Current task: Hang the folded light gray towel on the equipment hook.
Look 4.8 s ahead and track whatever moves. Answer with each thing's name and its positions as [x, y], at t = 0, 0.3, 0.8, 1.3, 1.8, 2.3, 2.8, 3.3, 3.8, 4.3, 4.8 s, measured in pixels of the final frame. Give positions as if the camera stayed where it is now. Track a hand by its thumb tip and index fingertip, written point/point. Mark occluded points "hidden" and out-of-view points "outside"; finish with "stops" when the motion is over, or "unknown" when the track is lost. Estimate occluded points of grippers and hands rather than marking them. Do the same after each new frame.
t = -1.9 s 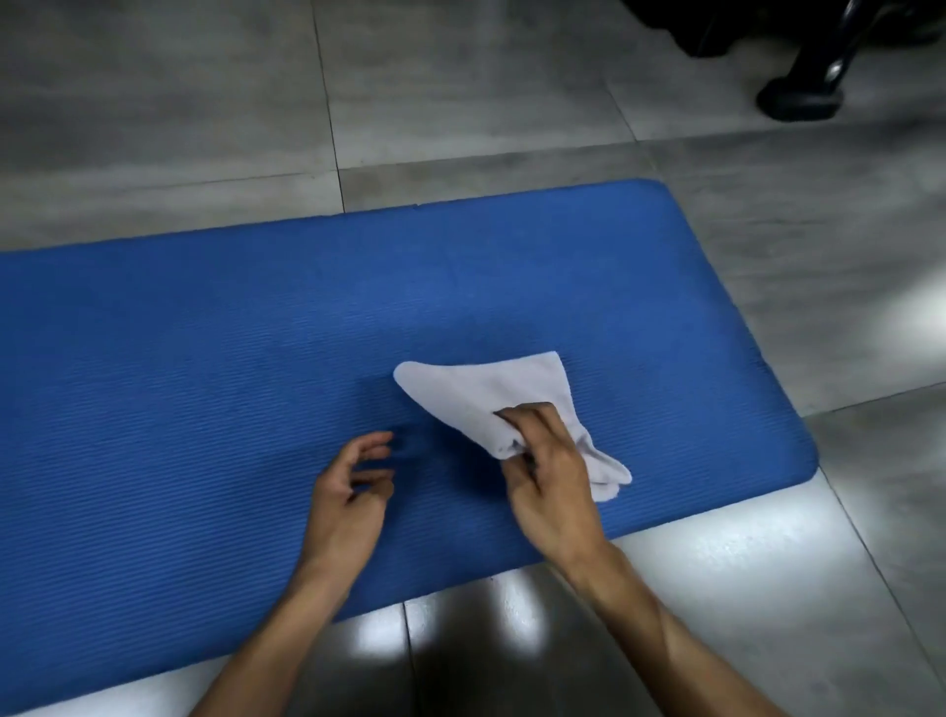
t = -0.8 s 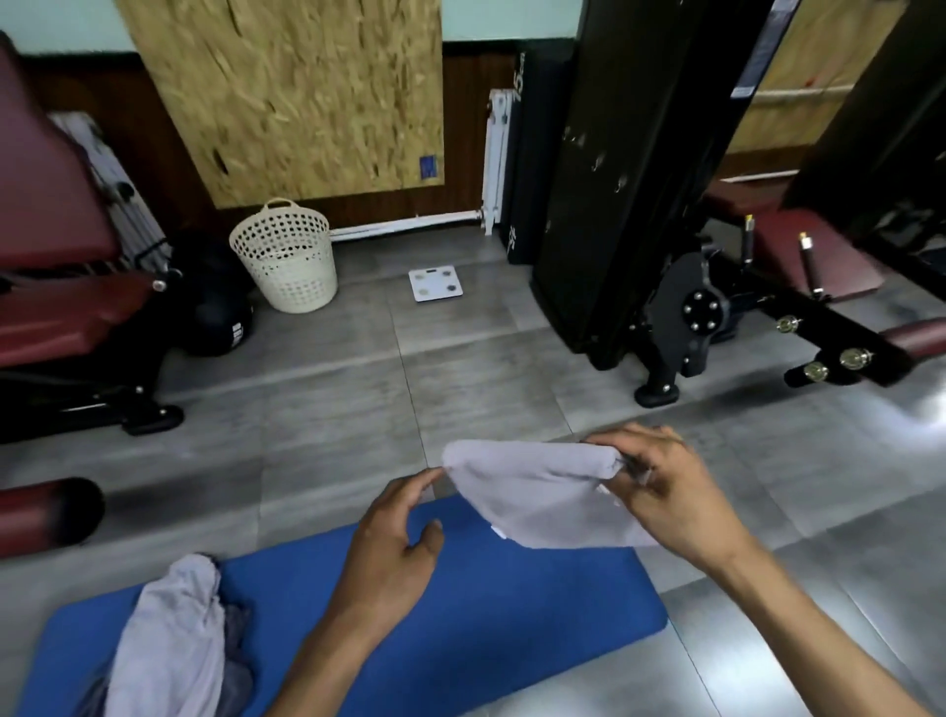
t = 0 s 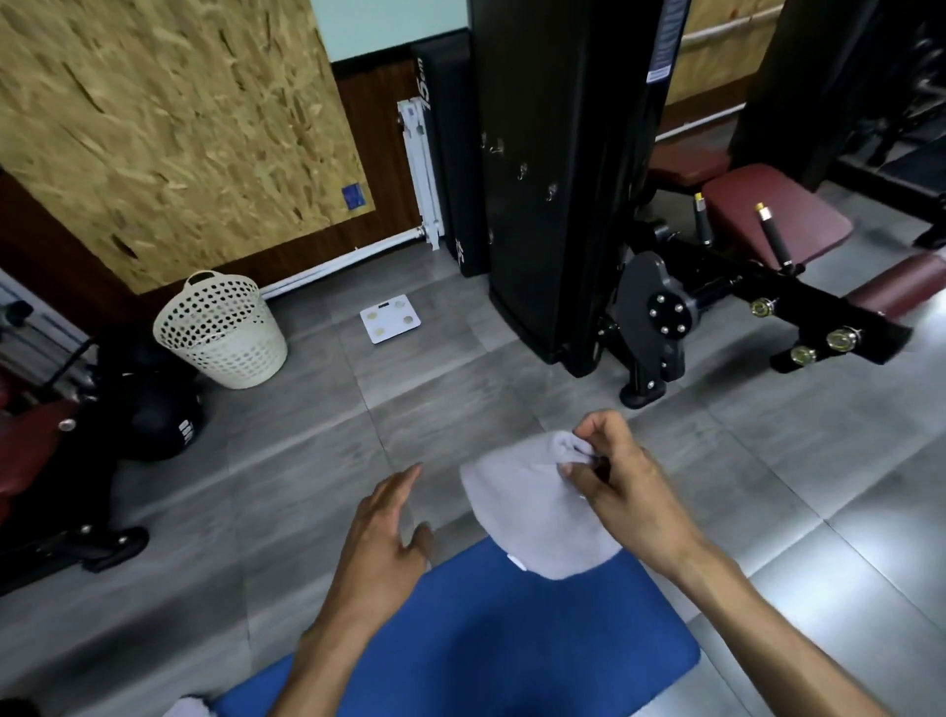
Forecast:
light gray towel: [538, 506] [497, 399] [438, 282] [437, 199] [444, 147] [447, 111] [447, 111] [486, 74] [486, 94] [488, 83] [488, 83]
left hand: [425, 521]/[418, 459] [397, 391]/[386, 347] [344, 230]/[345, 200] [374, 123]/[376, 100] [407, 54]/[411, 37] [410, 30]/[420, 18] [423, 17]/[429, 5] outside outside [411, 97]/[413, 74] [422, 149]/[431, 143]
right hand: [567, 462]/[580, 448] [494, 316]/[500, 306] [409, 180]/[408, 175] [417, 98]/[416, 92] [430, 41]/[431, 37] [421, 21]/[421, 17] [429, 9]/[428, 2] outside outside [441, 90]/[447, 87] [415, 173]/[424, 172]

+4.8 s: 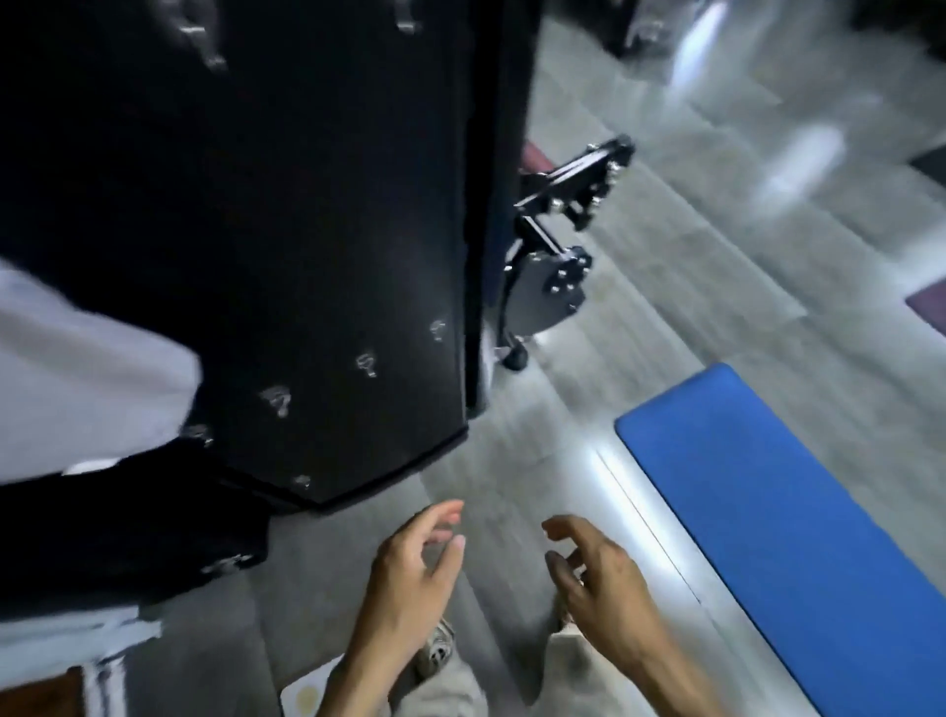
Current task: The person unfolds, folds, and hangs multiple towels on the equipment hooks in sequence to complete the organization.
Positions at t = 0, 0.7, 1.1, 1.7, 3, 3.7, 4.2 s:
left hand: [460, 538]/[468, 507] outside outside outside outside outside outside
right hand: [550, 554]/[540, 530] outside outside outside outside outside outside

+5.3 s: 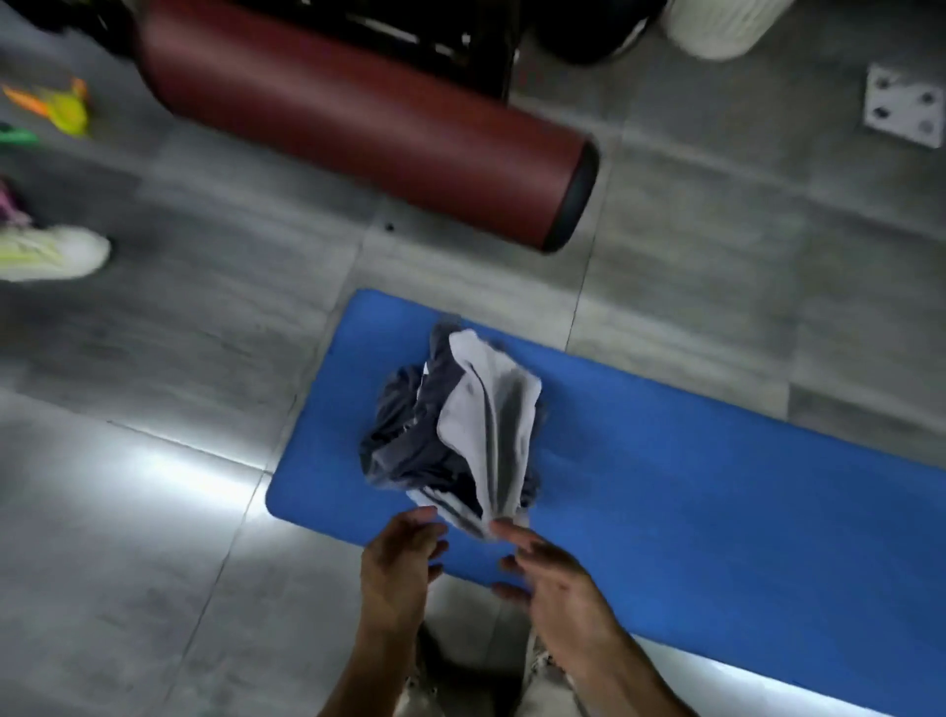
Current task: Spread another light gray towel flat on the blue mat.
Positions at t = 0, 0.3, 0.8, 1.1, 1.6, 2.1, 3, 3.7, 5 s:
light gray towel: [491, 426] [542, 520] outside outside hidden hidden outside outside outside
left hand: [435, 534]/[442, 523] [634, 670]/[623, 589] unknown

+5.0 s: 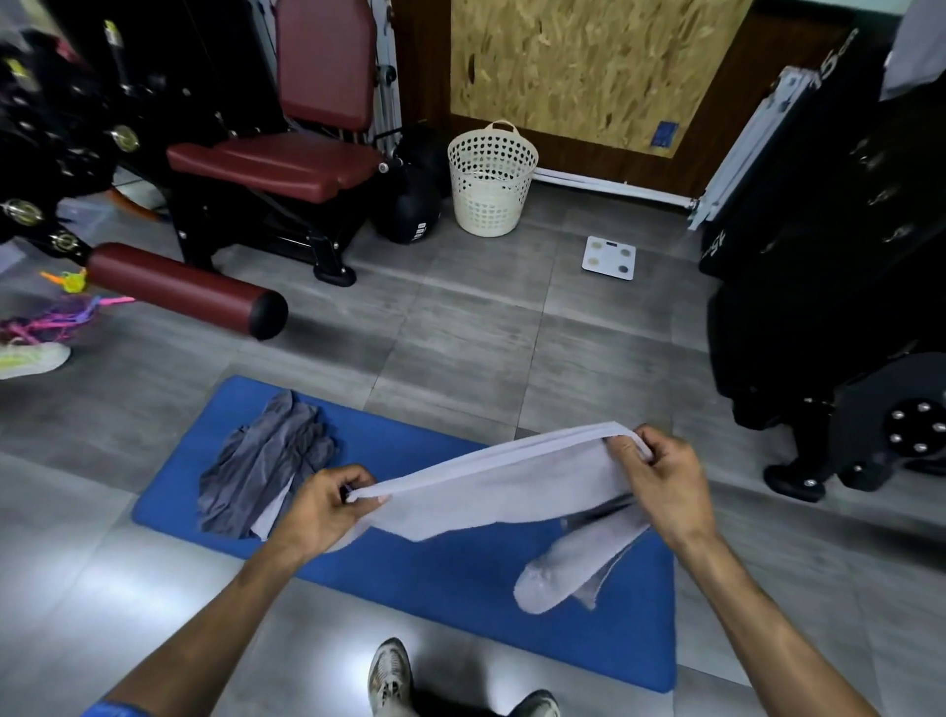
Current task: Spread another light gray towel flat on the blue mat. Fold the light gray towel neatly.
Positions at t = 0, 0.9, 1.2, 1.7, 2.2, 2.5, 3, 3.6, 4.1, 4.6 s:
light gray towel: [503, 485] [544, 483] [527, 503] [533, 632] [494, 465] [518, 418] [502, 504] [499, 540] stops
left hand: [385, 499]/[379, 497] [549, 393]/[551, 393] [427, 429]/[428, 427] [319, 552]/[310, 534] [376, 414]/[367, 415] [375, 408]/[378, 407] [403, 527]/[407, 524] [392, 575]/[397, 572] [420, 575]/[418, 572] [485, 606]/[503, 584]
right hand: [612, 436]/[636, 466] [605, 466]/[644, 475] [645, 598]/[658, 586] [738, 601]/[802, 635] [699, 454]/[707, 461] [686, 480]/[684, 475] [596, 575]/[592, 569] [580, 624]/[581, 622] [593, 624]/[596, 621] [611, 609]/[610, 617]

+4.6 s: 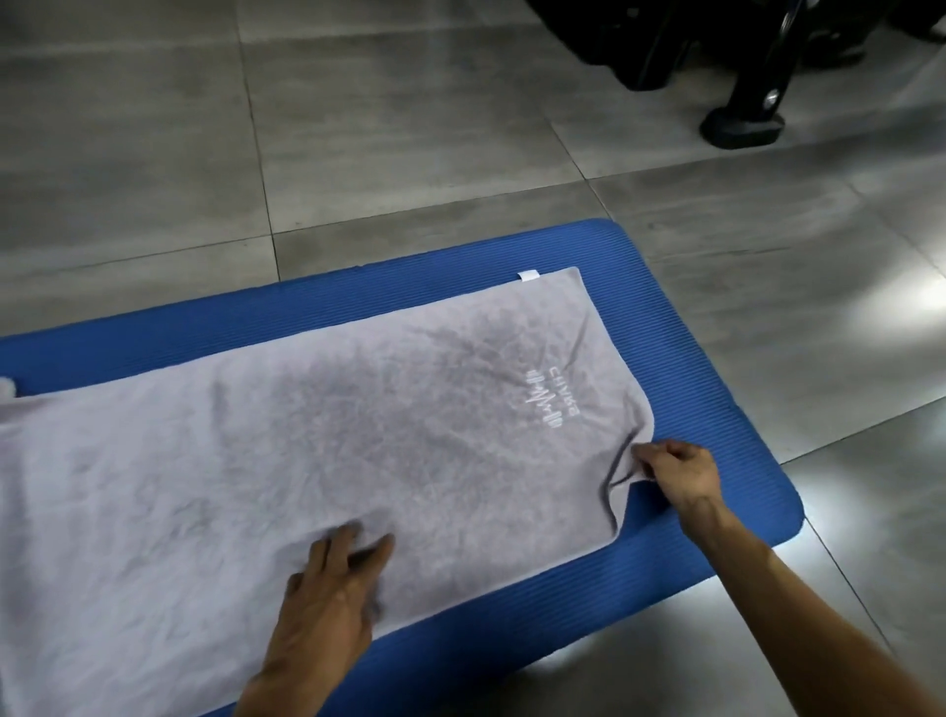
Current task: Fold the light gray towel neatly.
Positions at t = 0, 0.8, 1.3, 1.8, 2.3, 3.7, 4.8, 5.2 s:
light gray towel: [310, 480] [366, 474] [235, 506] [184, 561] [140, 579] [204, 500] [397, 460] [392, 465]
left hand: [364, 646]/[384, 559] [304, 613]/[323, 592] outside outside outside outside [306, 652]/[324, 622] [358, 595]/[375, 579]
right hand: [634, 448]/[642, 465] [545, 485]/[549, 459] [110, 532]/[82, 514] outside outside outside [176, 463]/[191, 428] [294, 389]/[292, 348]

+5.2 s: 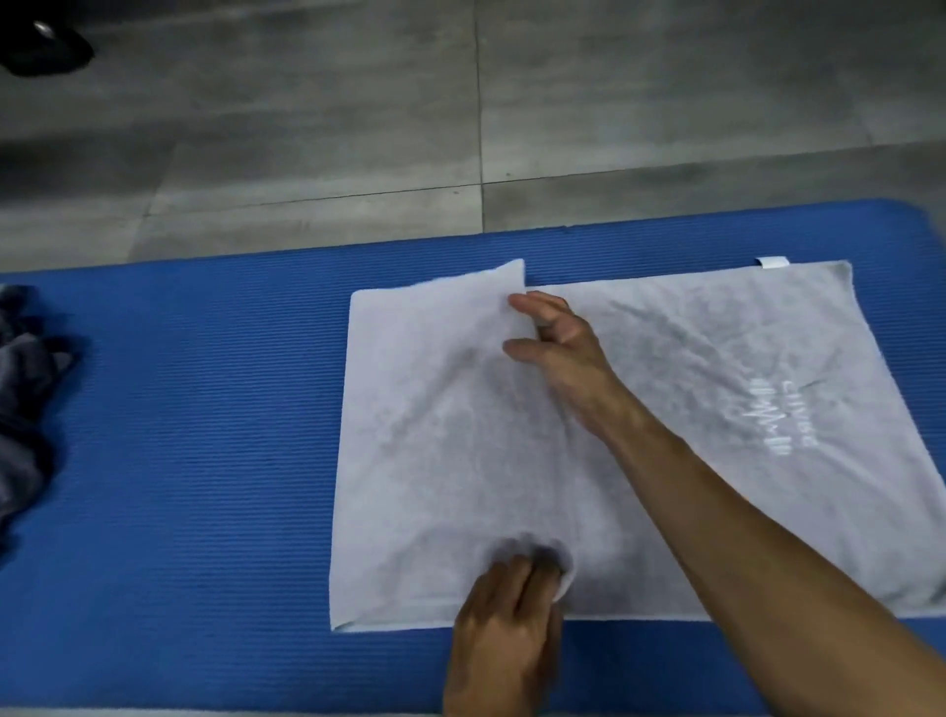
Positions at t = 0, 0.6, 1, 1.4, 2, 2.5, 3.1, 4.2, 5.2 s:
light gray towel: [599, 451] [640, 459] [645, 453] [610, 453] [441, 459] [429, 480] [438, 479] [489, 479] [497, 472]
left hand: [547, 577]/[556, 563] [722, 635]/[722, 606] [469, 609]/[468, 577] [419, 599]/[408, 594] [180, 640]/[184, 636] [507, 580]/[490, 558] [505, 614]/[502, 595] [693, 671]/[697, 698] [490, 430]/[470, 389]
right hand: [504, 346]/[506, 303] [640, 344]/[639, 317] [655, 337]/[665, 301] [388, 422]/[420, 419] [233, 464]/[230, 463] [673, 668]/[636, 647] [445, 338]/[445, 325] [641, 319]/[602, 295] [580, 413]/[585, 374]

